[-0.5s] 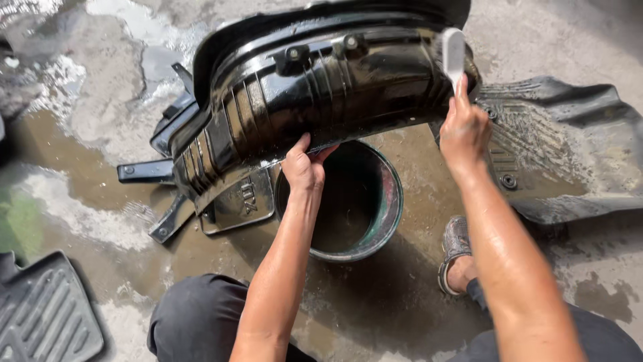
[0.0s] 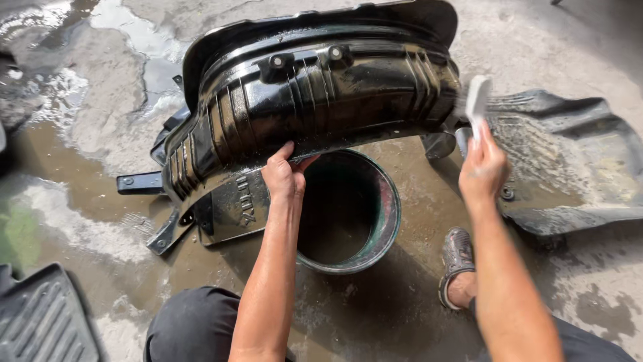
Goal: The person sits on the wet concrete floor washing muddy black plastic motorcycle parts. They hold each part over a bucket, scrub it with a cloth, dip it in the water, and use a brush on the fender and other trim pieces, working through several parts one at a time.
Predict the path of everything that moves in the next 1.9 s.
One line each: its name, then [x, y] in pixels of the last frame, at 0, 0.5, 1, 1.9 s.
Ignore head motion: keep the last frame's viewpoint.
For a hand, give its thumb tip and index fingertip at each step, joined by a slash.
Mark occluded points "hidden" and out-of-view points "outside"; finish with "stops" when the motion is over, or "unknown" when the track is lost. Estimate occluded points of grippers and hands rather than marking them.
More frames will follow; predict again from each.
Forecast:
black plastic fender: [306, 99] [289, 102] [304, 105] [309, 98]
white scrub brush: [476, 111] [419, 58] [435, 109] [353, 145]
left hand: [290, 144]/[295, 138] [277, 148]/[281, 143] [278, 151]/[277, 143] [280, 145]/[280, 137]
right hand: [466, 139]/[473, 119] [437, 74]/[435, 61] [415, 131]/[436, 115] [384, 172]/[368, 148]

